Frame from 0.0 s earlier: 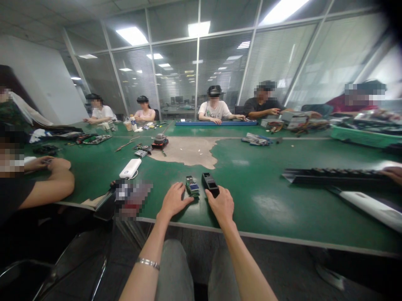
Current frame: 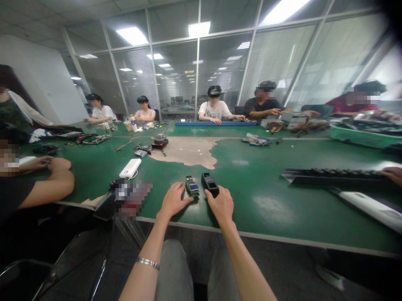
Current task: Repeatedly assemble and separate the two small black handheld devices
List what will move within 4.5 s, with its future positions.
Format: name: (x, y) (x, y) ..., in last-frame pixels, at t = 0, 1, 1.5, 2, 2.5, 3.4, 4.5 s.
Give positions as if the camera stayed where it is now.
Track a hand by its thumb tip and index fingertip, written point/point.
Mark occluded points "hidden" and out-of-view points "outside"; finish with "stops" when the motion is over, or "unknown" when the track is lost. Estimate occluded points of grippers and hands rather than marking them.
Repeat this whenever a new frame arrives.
black handheld device casing: (210, 185) (211, 185) (199, 177) (191, 182) (191, 186) (212, 180) (211, 184)
left hand: (193, 199)/(187, 186) (193, 199)/(189, 188) (191, 200)/(187, 186) (187, 197)/(186, 184) (185, 193)/(185, 186) (188, 198)/(187, 185) (195, 197)/(187, 185)
right hand: (209, 191)/(217, 187) (211, 191)/(217, 189) (200, 183)/(205, 183) (190, 185)/(196, 186) (189, 192)/(199, 187) (212, 186)/(218, 182) (210, 189)/(217, 187)

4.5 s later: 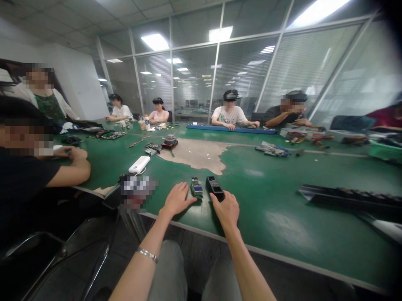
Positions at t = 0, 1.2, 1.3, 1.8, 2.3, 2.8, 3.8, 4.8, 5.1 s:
black handheld device casing: (215, 188) (195, 181) (195, 182) (194, 185) (193, 188) (216, 186) (217, 191) (195, 184) (194, 188)
left hand: (197, 199)/(191, 186) (194, 202)/(188, 184) (194, 203)/(188, 183) (192, 202)/(188, 184) (190, 203)/(188, 183) (196, 206)/(188, 182) (197, 204)/(191, 187) (194, 205)/(187, 182) (183, 196)/(184, 178)
right hand: (214, 193)/(221, 192) (194, 184)/(201, 185) (193, 185)/(200, 187) (191, 190)/(201, 188) (190, 192)/(198, 191) (214, 191)/(222, 188) (217, 197)/(225, 195) (193, 186)/(200, 187) (192, 193)/(199, 192)

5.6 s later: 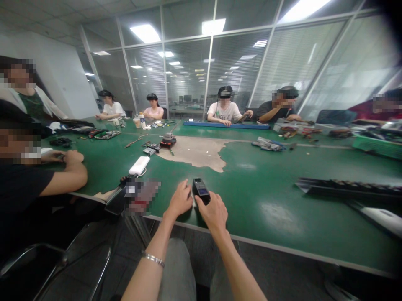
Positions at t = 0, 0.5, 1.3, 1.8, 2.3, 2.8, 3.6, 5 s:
black handheld device casing: (201, 190) (208, 179) (220, 190) (221, 190) (211, 184) (201, 186) (201, 189) (223, 191)
left hand: (191, 197)/(193, 185) (199, 206)/(195, 185) (205, 206)/(196, 187) (205, 206)/(197, 186) (203, 204)/(196, 188) (192, 200)/(191, 182) (191, 199)/(192, 183) (205, 206)/(195, 185)
right hand: (200, 197)/(207, 193) (208, 187)/(213, 184) (220, 196)/(227, 193) (219, 196)/(229, 192) (212, 188)/(217, 187) (200, 189)/(207, 189) (199, 196)/(207, 193) (220, 197)/(232, 193)

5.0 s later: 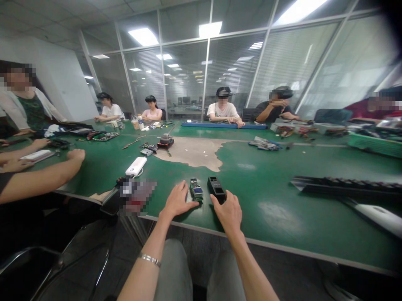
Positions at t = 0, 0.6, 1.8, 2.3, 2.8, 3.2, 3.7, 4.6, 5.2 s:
black handheld device casing: (217, 189) (207, 183) (196, 188) (197, 179) (216, 185) (216, 188) (217, 188) (197, 183) (197, 188)
right hand: (214, 195)/(226, 191) (208, 190)/(213, 189) (194, 196)/(203, 191) (197, 185)/(204, 182) (216, 191)/(224, 187) (216, 194)/(224, 190) (216, 194)/(225, 192) (198, 188)/(203, 187) (196, 194)/(203, 193)

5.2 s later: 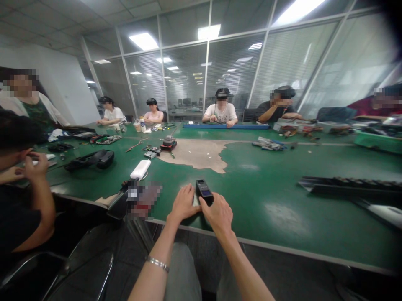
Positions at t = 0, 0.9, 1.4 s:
black handheld device casing: (204, 191) (207, 181) (222, 191)
right hand: (204, 197)/(210, 196) (208, 190)/(214, 186) (222, 196)/(228, 194)

